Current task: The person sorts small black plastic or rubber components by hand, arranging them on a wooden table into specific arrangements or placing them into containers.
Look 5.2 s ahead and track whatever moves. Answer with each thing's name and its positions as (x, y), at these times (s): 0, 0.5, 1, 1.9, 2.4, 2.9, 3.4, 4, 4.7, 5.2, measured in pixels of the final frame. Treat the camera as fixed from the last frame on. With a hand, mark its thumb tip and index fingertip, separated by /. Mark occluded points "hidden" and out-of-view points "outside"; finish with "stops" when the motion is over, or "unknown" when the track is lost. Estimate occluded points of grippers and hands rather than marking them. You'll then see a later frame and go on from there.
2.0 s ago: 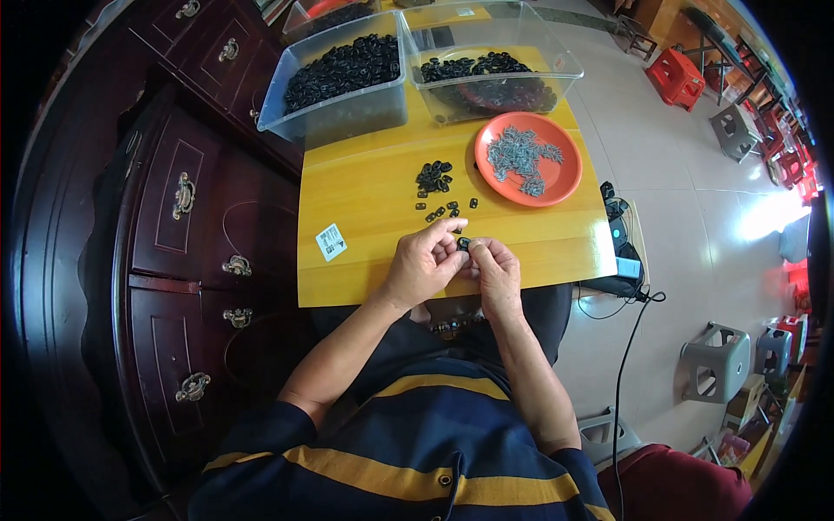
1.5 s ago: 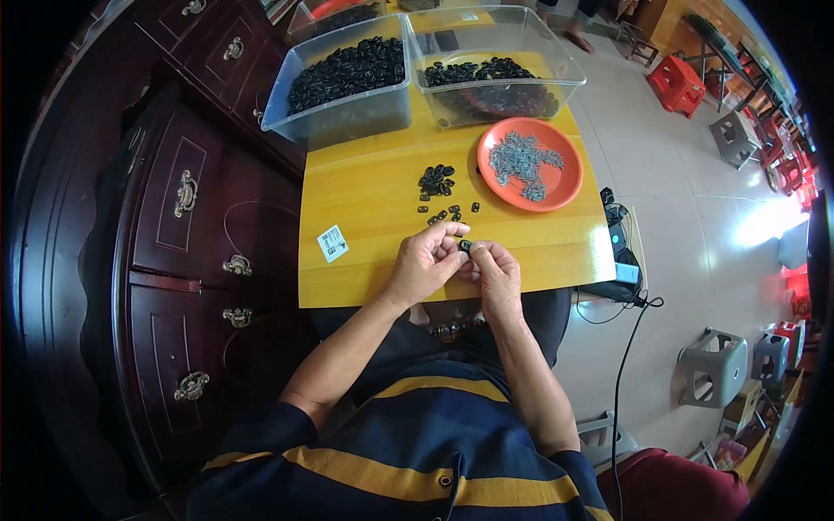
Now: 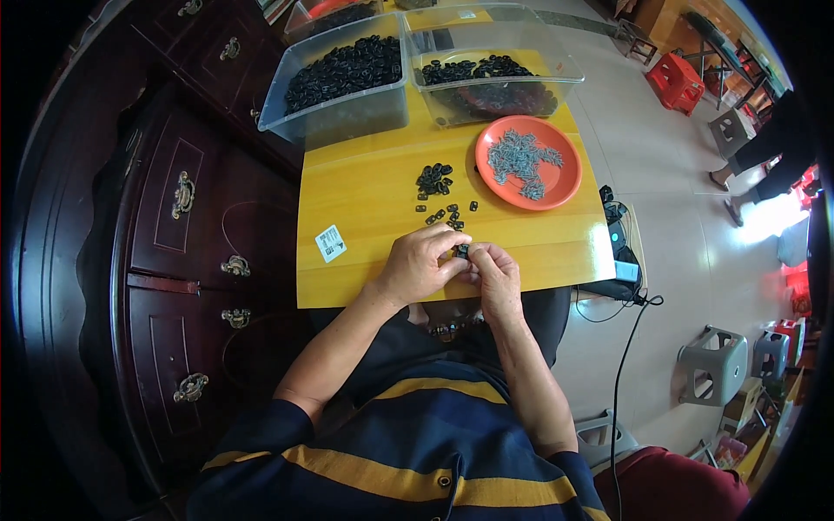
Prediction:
small black plastic shell: hidden hidden hidden hidden hidden hidden hidden (461, 187) (418, 226) (422, 225)
left hand: (464, 261)/(467, 240) (462, 260)/(466, 240) (462, 258)/(465, 243) (463, 257)/(466, 240) (461, 257)/(464, 245) (373, 118)/(376, 101) (463, 174)/(461, 162) (461, 191)/(457, 187) (424, 231)/(420, 219) (418, 227)/(415, 220)
right hand: (474, 248)/(466, 254) (474, 247)/(465, 253) (473, 249)/(464, 254) (474, 246)/(466, 252) (473, 247)/(465, 251) (478, 246)/(471, 250) (519, 209)/(523, 197) (516, 222)/(515, 210) (481, 219)/(485, 206) (474, 220)/(484, 219)

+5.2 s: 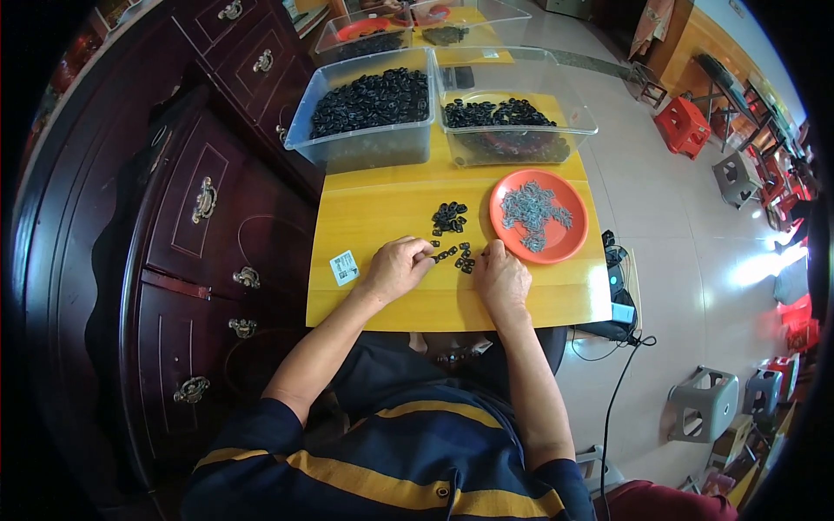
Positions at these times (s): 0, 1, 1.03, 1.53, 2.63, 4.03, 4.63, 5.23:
left hand: (430, 260)/(428, 253) (521, 232)/(519, 233) (522, 232)/(519, 233) (520, 232)/(521, 226) (460, 286)/(459, 287) (453, 289)/(456, 278) stops
right hand: (484, 258)/(492, 258) (486, 284)/(494, 282) (486, 285)/(494, 282) (487, 284)/(493, 281) (467, 293)/(469, 290) stops

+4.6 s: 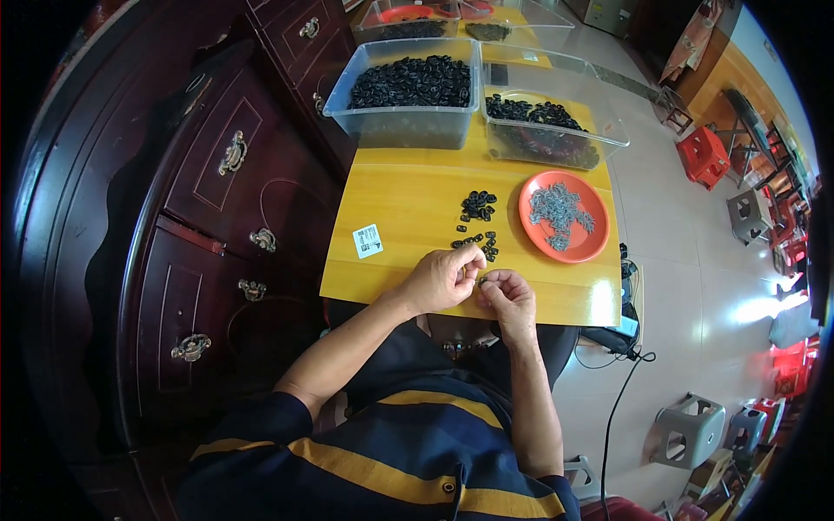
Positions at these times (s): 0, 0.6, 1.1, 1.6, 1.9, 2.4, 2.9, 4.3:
small black plastic shell: (456, 245) (456, 245) (456, 245) (456, 245) (458, 245) (463, 260) (469, 267) (483, 280)
left hand: (473, 277)/(478, 266) (474, 278)/(480, 268) (474, 279)/(482, 266) (451, 255)/(456, 239) (456, 249)/(456, 242) (463, 264)/(467, 254) (472, 277)/(475, 264) (479, 290)/(492, 278)

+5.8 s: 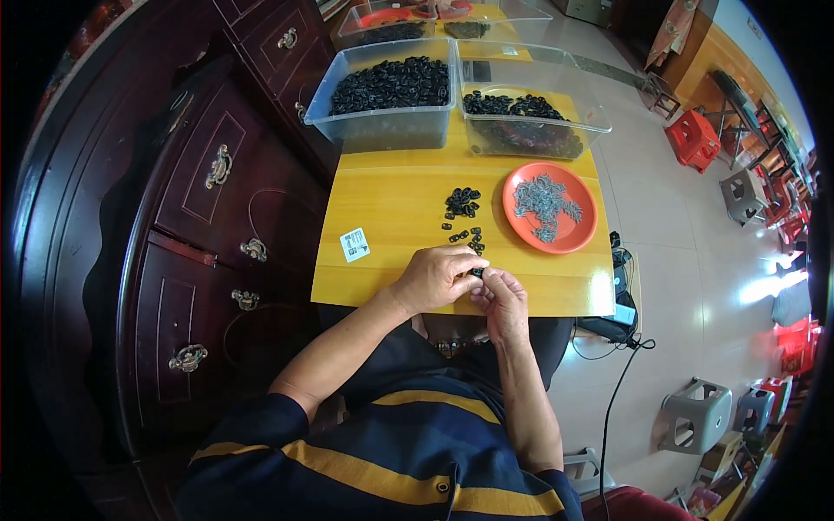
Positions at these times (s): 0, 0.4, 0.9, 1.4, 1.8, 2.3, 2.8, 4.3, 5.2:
left hand: (477, 280)/(482, 264) (477, 282)/(481, 266) (412, 143)/(412, 112) (460, 221)/(468, 205) (458, 232)/(459, 222) (445, 235)/(447, 227) (460, 241)/(462, 237) (511, 226)/(512, 223) (526, 209)/(522, 206)
right hand: (490, 271)/(481, 272) (486, 271)/(479, 277) (484, 270)/(476, 282) (478, 274)/(474, 283) (478, 274)/(473, 284) (478, 275)/(473, 284) (483, 270)/(477, 273) (519, 269)/(516, 271) (521, 268)/(519, 268)

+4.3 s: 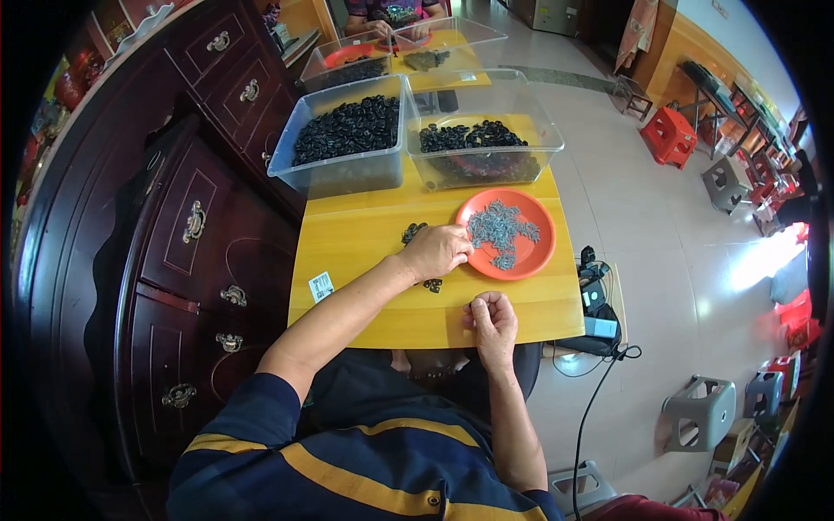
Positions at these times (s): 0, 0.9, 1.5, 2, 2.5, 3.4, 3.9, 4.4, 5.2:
left hand: (469, 258)/(470, 254) (482, 240)/(478, 237) (469, 301)/(465, 296) (449, 309)/(447, 306) (441, 305)/(436, 305) (432, 303)/(429, 304) (429, 304)/(425, 306) (423, 304)/(420, 308) (421, 304)/(418, 308)
right hand: (477, 299)/(476, 302) (481, 298)/(479, 299) (483, 300)/(477, 303) (461, 308)/(458, 313) (454, 306)/(455, 309) (479, 267)/(481, 267) (464, 288)/(465, 289) (505, 281)/(501, 281) (479, 287)/(476, 283)

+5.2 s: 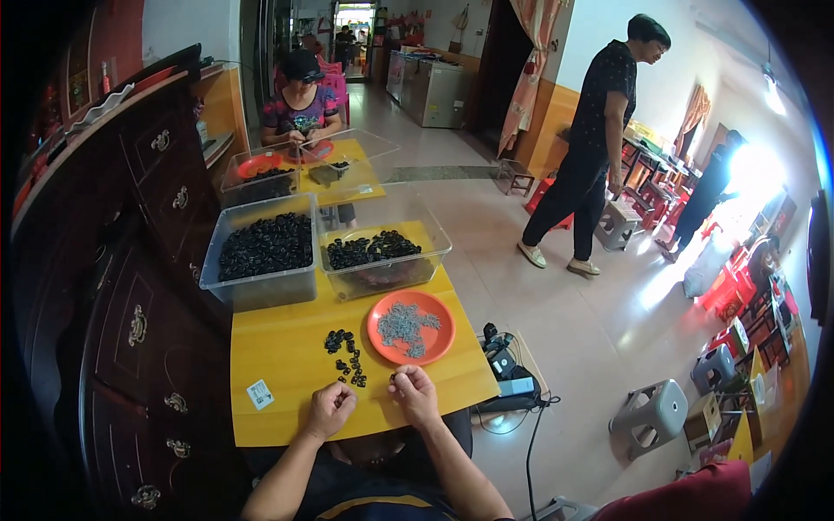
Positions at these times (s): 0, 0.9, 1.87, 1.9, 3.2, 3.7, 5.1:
left hand: (353, 397)/(351, 400) (374, 394)/(375, 395) (364, 393)/(362, 396) (363, 393)/(361, 396) (354, 392)/(353, 396) (352, 389)/(350, 393) (363, 395)/(360, 394)
right hand: (400, 374)/(397, 371) (383, 393)/(379, 384) (376, 392)/(373, 387) (376, 391)/(372, 387) (364, 392)/(362, 388) (365, 392)/(362, 390) (375, 394)/(374, 389)

